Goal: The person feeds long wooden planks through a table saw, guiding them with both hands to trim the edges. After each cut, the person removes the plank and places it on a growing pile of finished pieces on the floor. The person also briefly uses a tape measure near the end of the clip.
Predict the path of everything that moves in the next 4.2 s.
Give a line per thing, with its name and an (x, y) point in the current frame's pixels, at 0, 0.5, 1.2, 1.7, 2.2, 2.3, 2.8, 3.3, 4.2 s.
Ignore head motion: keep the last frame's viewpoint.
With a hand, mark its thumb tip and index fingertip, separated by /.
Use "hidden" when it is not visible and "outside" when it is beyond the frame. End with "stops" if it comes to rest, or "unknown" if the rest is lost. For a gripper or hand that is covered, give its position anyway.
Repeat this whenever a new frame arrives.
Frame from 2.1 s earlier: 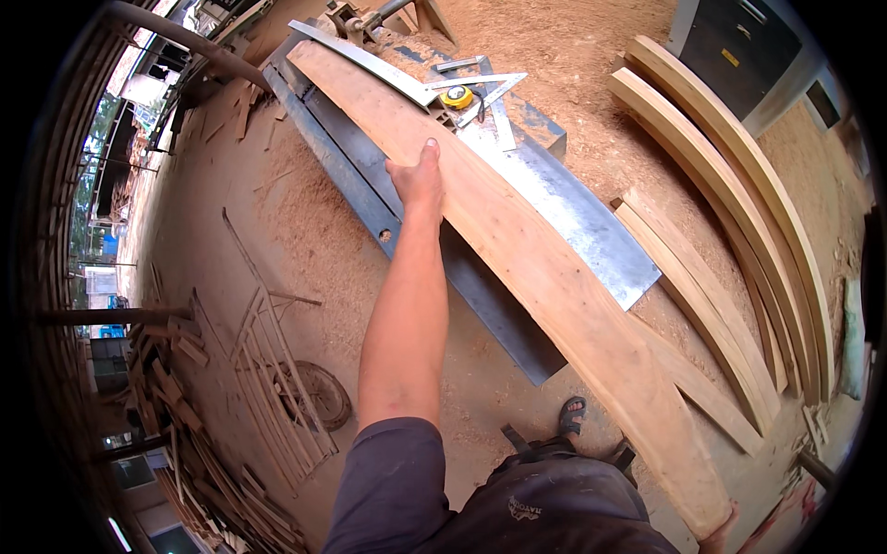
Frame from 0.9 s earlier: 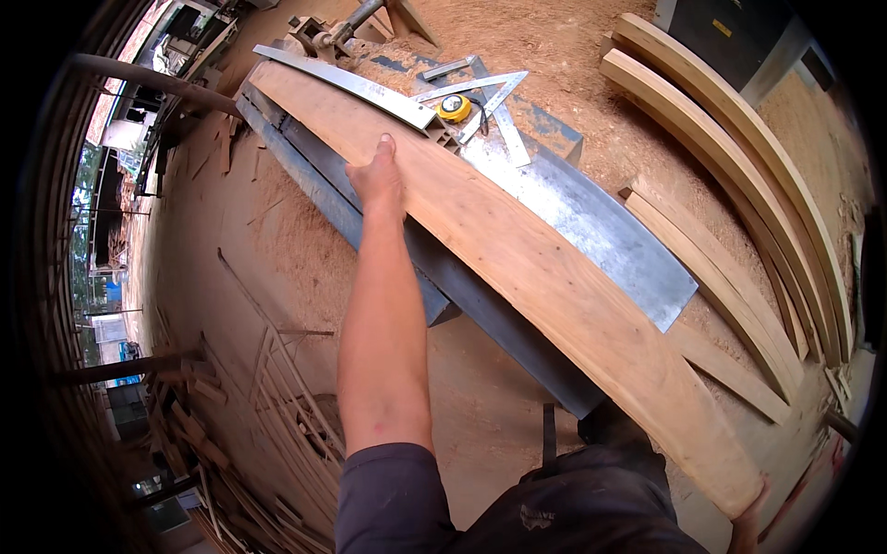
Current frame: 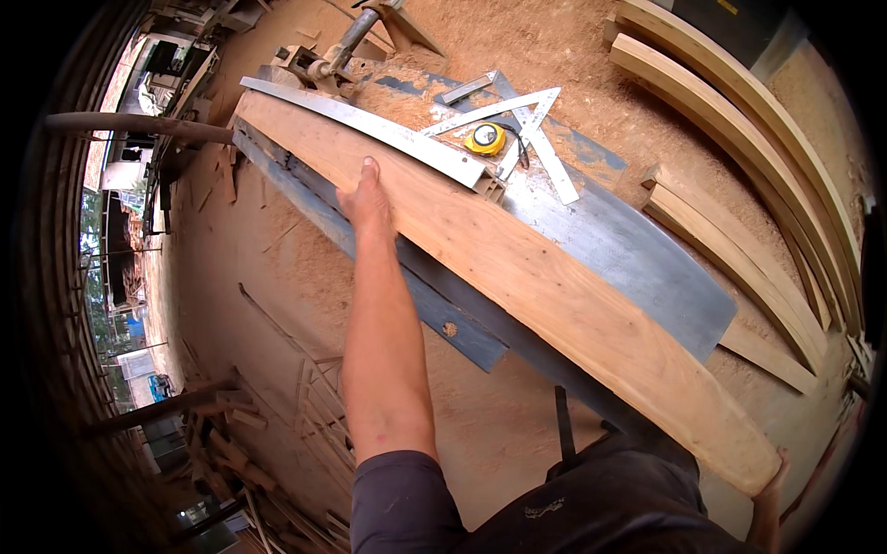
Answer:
long wooden plank: (464, 235) (441, 224) (402, 195) (382, 178) (358, 157) (355, 159) (375, 169) (395, 184) (365, 170)
left hand: (374, 157)/(347, 182) (351, 149)/(336, 166) (329, 136)/(316, 153) (316, 129)/(306, 146) (307, 119)/(293, 146) (307, 118)/(291, 145) (364, 142)/(333, 169) (367, 147)/(332, 173) (325, 130)/(308, 139)
right hand: (782, 445)/(764, 436) (779, 441)/(761, 427) (768, 429)/(757, 428) (767, 419)/(745, 409) (757, 397)/(736, 387) (756, 397)/(736, 384) (731, 384)/(730, 368) (722, 389)/(716, 379) (681, 353)/(678, 343)

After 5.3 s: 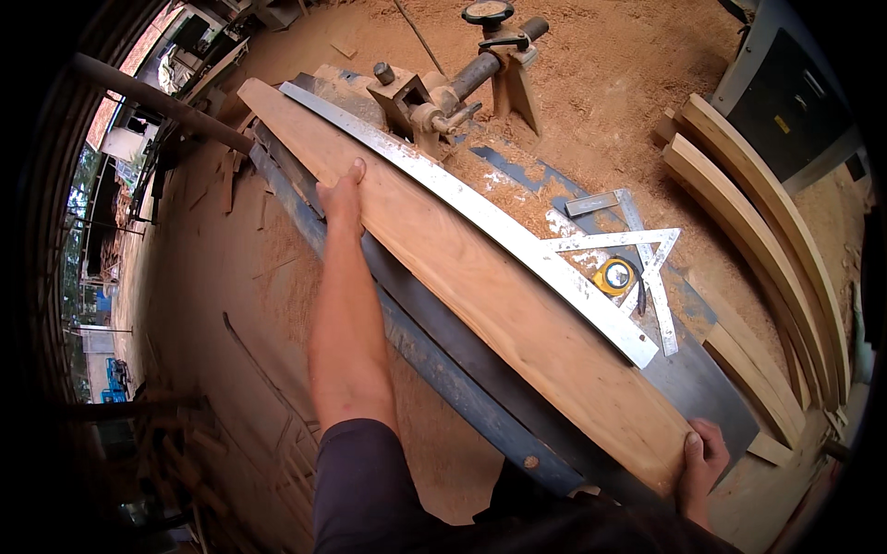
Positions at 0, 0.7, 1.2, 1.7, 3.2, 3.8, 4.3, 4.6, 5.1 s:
long wooden plank: (413, 224) (478, 285) (456, 270) (430, 251) (406, 219) (385, 189) (347, 156) (329, 143) (311, 133)
left hand: (362, 163)/(331, 177) (439, 244)/(397, 251) (405, 222)/(378, 227) (354, 186)/(364, 198) (470, 262)/(406, 262) (400, 209)/(404, 216) (366, 181)/(371, 192) (354, 174)/(352, 174) (334, 159)/(330, 160)
right hand: (689, 440)/(692, 428) (633, 472)/(642, 438) (612, 458)/(616, 424) (568, 421)/(579, 379) (532, 385)/(530, 339) (452, 317)/(459, 277) (398, 271)/(408, 236) (379, 256)/(387, 221) (357, 229)/(366, 200)

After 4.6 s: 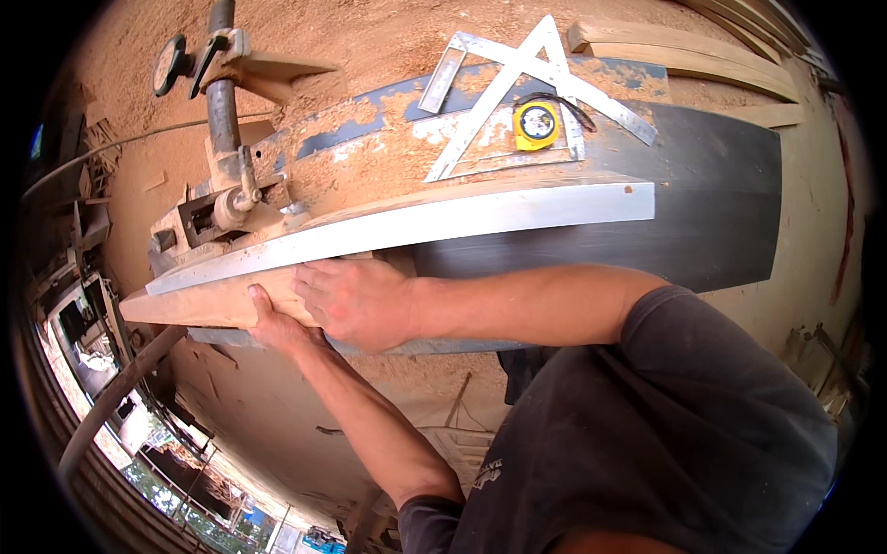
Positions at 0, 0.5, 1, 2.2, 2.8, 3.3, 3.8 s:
long wooden plank: (215, 303) (200, 308) (190, 309) (173, 312) (163, 321) (155, 336) (158, 348)
left hand: (257, 285)/(257, 281) (235, 289)/(235, 288) (219, 290)/(217, 290) (192, 291)/(190, 299) (181, 287)/(182, 298) (189, 299)/(206, 302) (185, 320)/(201, 299)
right hand: (344, 327)/(316, 297) (308, 326)/(285, 299) (287, 324)/(263, 301) (239, 317)/(226, 308) (224, 311)/(206, 304) (219, 329)/(182, 308) (212, 355)/(184, 333)

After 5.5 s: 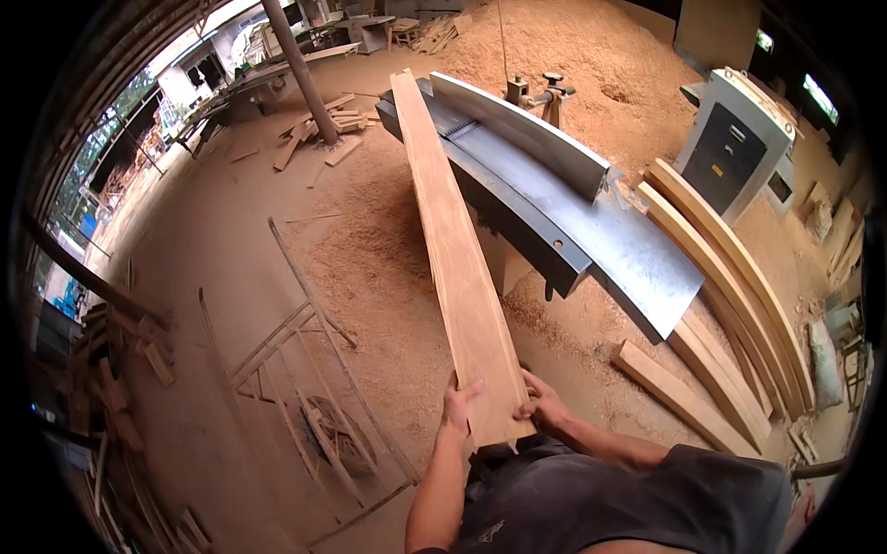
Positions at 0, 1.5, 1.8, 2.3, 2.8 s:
long wooden plank: (450, 235) (643, 319) (656, 357) (671, 352) (677, 324)
left hand: (482, 376)/(478, 359) (662, 479)/(633, 466) (575, 547)/(561, 540) outside outside
right hand: (520, 409)/(514, 369) (729, 439)/(717, 436) (731, 462)/(725, 462) (754, 468)/(758, 460) (701, 408)/(711, 361)

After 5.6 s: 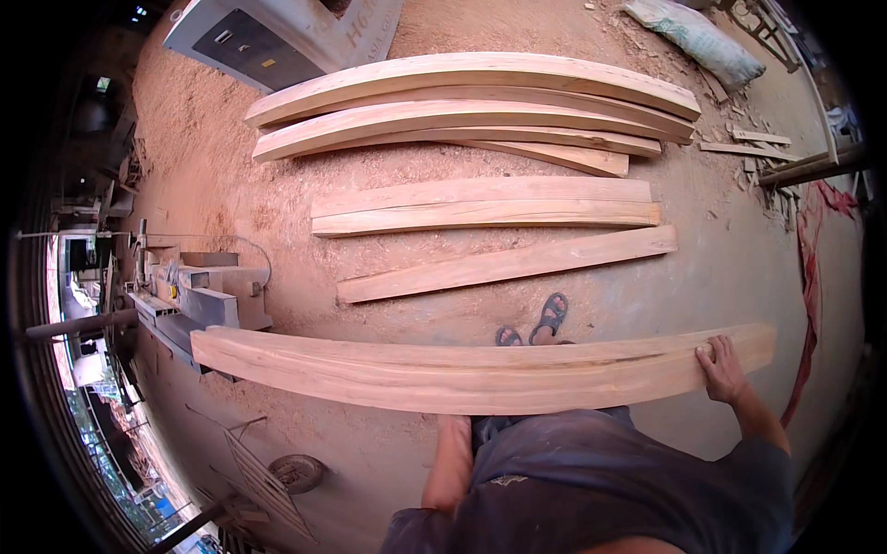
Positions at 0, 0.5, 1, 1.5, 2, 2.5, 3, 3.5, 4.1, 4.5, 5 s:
long wooden plank: (478, 378) (481, 368) (518, 329) (524, 186) stops
right hand: (709, 376)/(699, 351) (725, 369)/(718, 343) (747, 307)/(735, 278) (664, 268)/(650, 240) (631, 432)/(631, 411) (625, 407)/(625, 384) (639, 466)/(642, 457) (644, 421)/(649, 403) (616, 394)/(616, 368) (595, 351)/(590, 321) (593, 360)/(589, 332)

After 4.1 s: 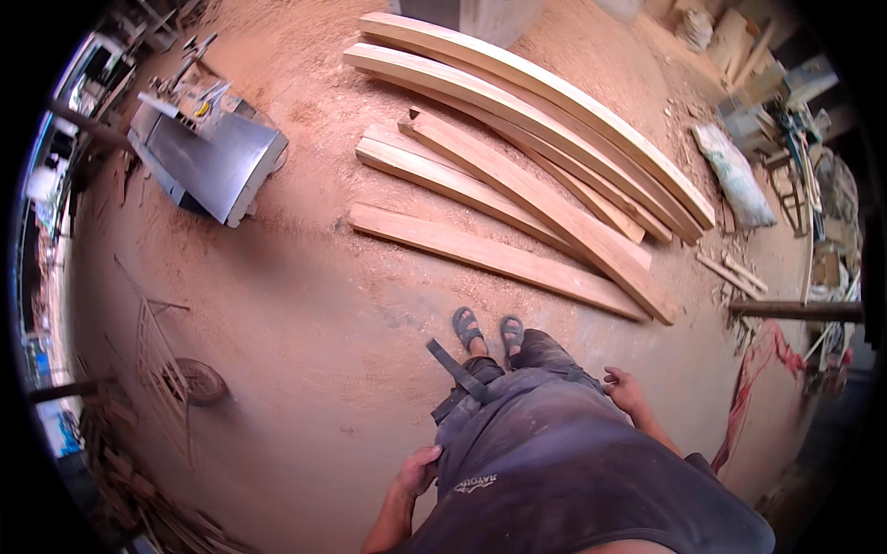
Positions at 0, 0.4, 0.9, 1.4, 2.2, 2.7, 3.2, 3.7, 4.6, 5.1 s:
left hand: (434, 448)/(456, 451) (430, 435)/(452, 425) unknown
right hand: (605, 389)/(608, 370) (606, 341)/(606, 319) (603, 349)/(602, 327) (588, 335)/(588, 318) (569, 274)/(563, 260) (553, 223)/(546, 209) (552, 214)/(546, 201) (490, 210)/(492, 203) (332, 229)/(330, 226) (324, 257)/(321, 252)

